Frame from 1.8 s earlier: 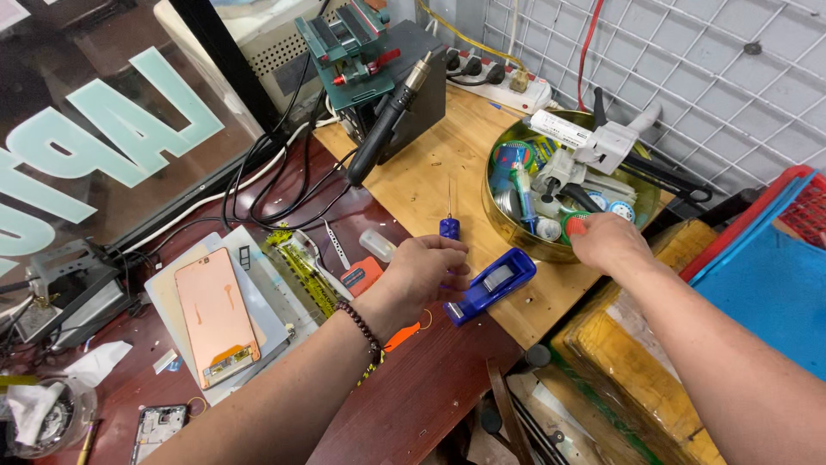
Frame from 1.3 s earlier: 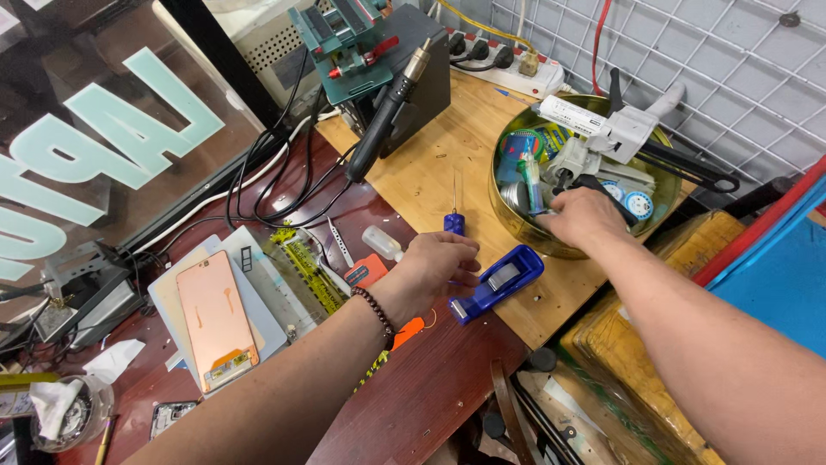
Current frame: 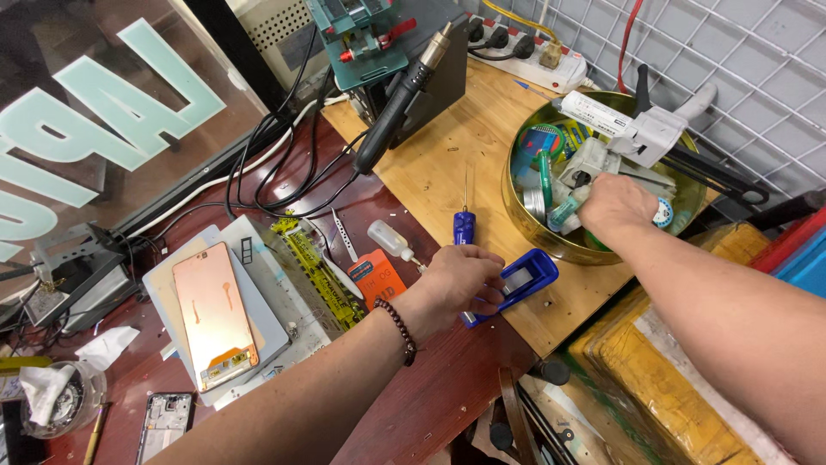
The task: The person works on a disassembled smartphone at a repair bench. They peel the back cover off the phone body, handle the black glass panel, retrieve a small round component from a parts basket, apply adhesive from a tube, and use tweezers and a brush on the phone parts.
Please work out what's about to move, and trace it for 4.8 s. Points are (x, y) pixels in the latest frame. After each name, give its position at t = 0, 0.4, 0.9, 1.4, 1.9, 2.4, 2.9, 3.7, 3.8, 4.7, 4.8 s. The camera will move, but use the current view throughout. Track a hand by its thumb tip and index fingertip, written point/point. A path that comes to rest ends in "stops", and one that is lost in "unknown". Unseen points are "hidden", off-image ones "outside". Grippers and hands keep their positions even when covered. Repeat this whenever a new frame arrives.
white toothbrush: hidden (567, 178) (657, 109) (543, 192) (485, 241) (477, 227) (438, 267) (508, 296) (524, 304) (665, 203) (634, 187)
small blue and white spool: (662, 213) (662, 213) (662, 213) (662, 213) (662, 213) (639, 197) (649, 189) outside outside outside outside
blue silicone mat: (807, 265) (807, 265) (807, 265) (807, 265) (807, 265) (807, 265) (807, 265) (807, 265) (807, 265) outside outside
left hand: (500, 268)/(501, 266) (499, 265)/(501, 263) (507, 248)/(510, 248) (532, 225)/(537, 228) (489, 224)/(500, 220) (486, 217)/(493, 233) (455, 221)/(464, 241) (550, 258)/(559, 269) (570, 274)/(577, 280) (707, 220)/(694, 224) (690, 186)/(681, 197)
right hand: (594, 205)/(598, 195) (587, 203)/(601, 196) (656, 117)/(650, 123) (552, 196)/(543, 201) (664, 167)/(663, 170) (640, 211)/(651, 212) (643, 187)/(667, 179) (648, 285)/(657, 269) (763, 329)/(801, 317) outside outside

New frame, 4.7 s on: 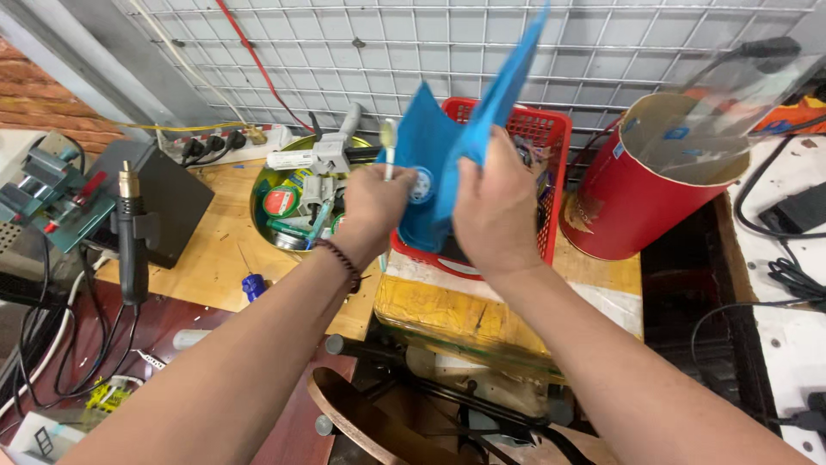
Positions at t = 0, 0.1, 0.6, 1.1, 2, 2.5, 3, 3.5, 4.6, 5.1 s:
white toothbrush: (388, 178) (357, 180) (240, 171) (235, 194) (251, 190) (267, 210) (308, 207) (350, 203) hidden (457, 218)
small blue and white spool: (419, 185) (397, 182) (286, 167) (274, 187) (288, 180) (291, 203) (336, 189) (390, 184) (442, 193) (442, 193)
blue silicone mat: (454, 149) (420, 115) (308, 140) (283, 166) (277, 169) (326, 170) stops
thin dark brush with yellow tip: hidden (535, 186) (535, 186) (535, 186) (535, 186) (535, 186) (535, 186) hidden (508, 193) (432, 174)
left hand: (416, 173)/(416, 179) (384, 160)/(387, 170) (278, 155)/(283, 165) (271, 177)/(275, 187) (289, 169)/(293, 179) (294, 192)/(294, 198) (334, 185)/(334, 198) (390, 185)/(390, 193) (502, 176)/(516, 193) (438, 173)/(443, 186)
right hand: (467, 160)/(473, 135) (410, 152)/(420, 120) (349, 177)/(349, 147) (337, 197)/(336, 167) (357, 192)/(358, 163) (404, 185)/(411, 173) (439, 170)/(455, 170) (527, 202)/(538, 182) (519, 199)/(515, 190) (526, 233)/(523, 228)

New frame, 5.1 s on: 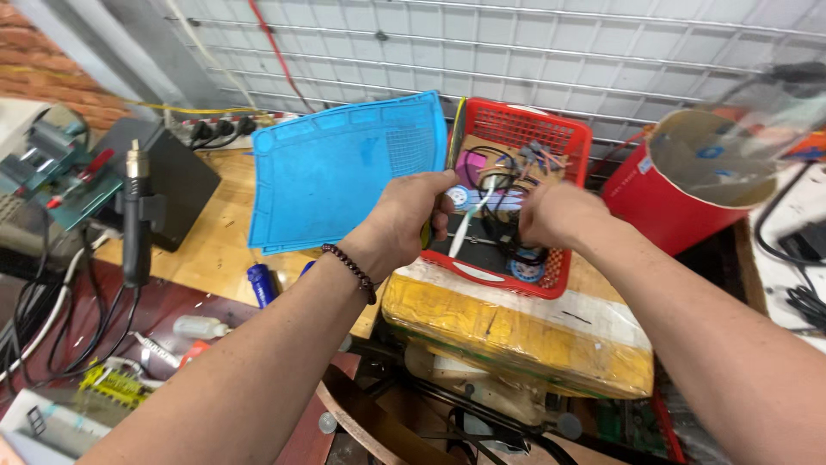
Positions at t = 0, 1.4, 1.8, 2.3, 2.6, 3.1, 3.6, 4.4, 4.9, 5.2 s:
small blue and white spool: (527, 267) (407, 116) (42, 226) outside outside outside outside outside outside (42, 371)
thin dark brush with yellow tip: (445, 174) (305, 197) (141, 303) outside outside outside outside outside outside outside
left hand: (452, 174)/(455, 188) (305, 184)/(324, 186) (145, 288)/(177, 269) outside outside outside outside outside outside outside
right hand: (534, 240)/(531, 235) (444, 87)/(428, 87) (147, 162)/(132, 173) outside outside outside outside outside outside (55, 346)/(61, 343)

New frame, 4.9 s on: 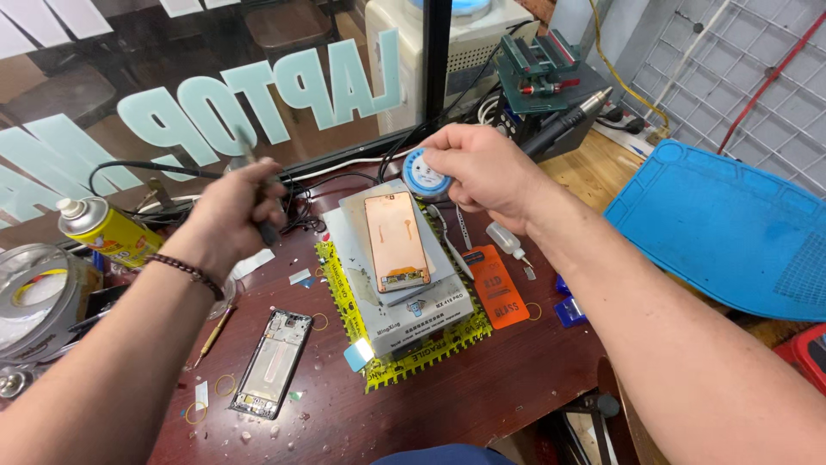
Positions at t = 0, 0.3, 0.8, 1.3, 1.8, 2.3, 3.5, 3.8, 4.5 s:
small blue and white spool: (426, 172) (451, 191) (600, 248) (789, 322) outside outside outside outside hidden
thin dark brush with yellow tip: (256, 187) (342, 187) (442, 160) (616, 292) (609, 291) (654, 272) (704, 290) (705, 282) (383, 270)
blue and yellow wire spool: hidden hidden hidden hidden outside (705, 276) outside outside (405, 206)
left hand: (270, 162)/(270, 169) (359, 170)/(369, 180) (470, 146)/(469, 155) (649, 289)/(642, 302) (641, 283)/(637, 298) (699, 246)/(701, 291) (738, 320)/(731, 308) (744, 276)/(742, 252) (397, 193)/(418, 214)
right hand: (429, 156)/(421, 161) (447, 178)/(442, 179) outside outside outside (725, 271)/(712, 271) outside outside (419, 172)/(398, 177)

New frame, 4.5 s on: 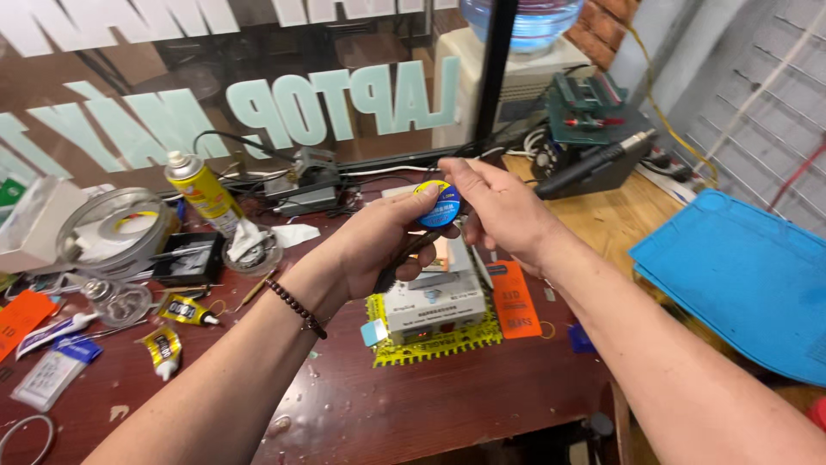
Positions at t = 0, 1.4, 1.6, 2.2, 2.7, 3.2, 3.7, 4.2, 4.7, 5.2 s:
thin dark brush with yellow tip: (407, 253) (570, 237) (558, 244) (553, 242) (546, 239) stops
blue and yellow wire spool: (436, 203) (326, 143) (345, 153) (251, 185) (221, 216) (210, 261) (208, 249) (297, 216) (408, 184) (395, 177)
left hand: (432, 188)/(447, 211) (302, 141)/(321, 158) (324, 147)/(345, 172) (232, 182)/(264, 180) (208, 213)/(236, 207) (201, 258)/(225, 251) (199, 249)/(219, 243) (295, 208)/(308, 220) (403, 176)/(419, 189) (387, 167)/(402, 181)
right hand: (454, 174)/(436, 178) (586, 230)/(589, 223) (561, 221)/(568, 206) (429, 171)/(419, 191) (444, 179)/(437, 193) (532, 196)/(533, 207) (536, 201)/(537, 212) (518, 158)/(516, 172) (437, 193)/(436, 206) (456, 196)/(453, 208)

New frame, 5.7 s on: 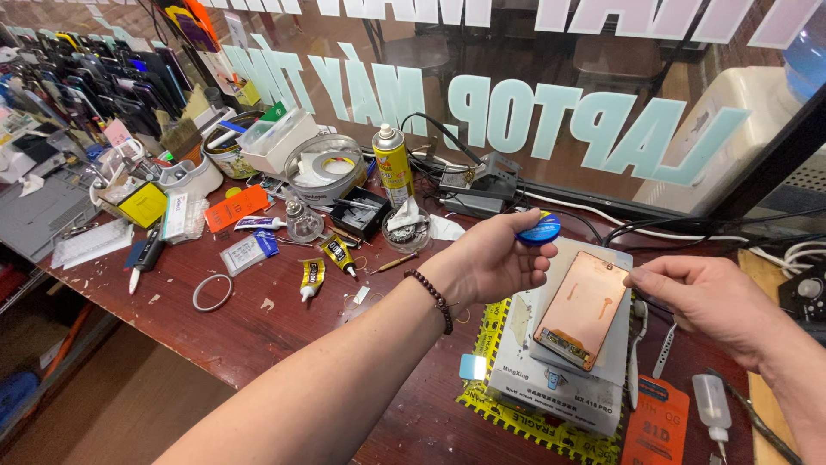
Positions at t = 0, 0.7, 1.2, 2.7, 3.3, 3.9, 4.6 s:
blue and yellow wire spool: (538, 227) (524, 218) (419, 228) (393, 277) stops
left hand: (535, 211)/(545, 234) (523, 202)/(534, 226) (422, 214)/(427, 229) (441, 207)/(462, 179) (610, 309)/(576, 330) (600, 330)/(593, 329) (568, 349)/(586, 361)
right hand: (638, 275)/(630, 286) (648, 279)/(639, 286) (685, 249)/(675, 257) (616, 322)/(608, 330) (560, 324)/(558, 327) (699, 360)/(696, 361) (665, 376)/(664, 378)

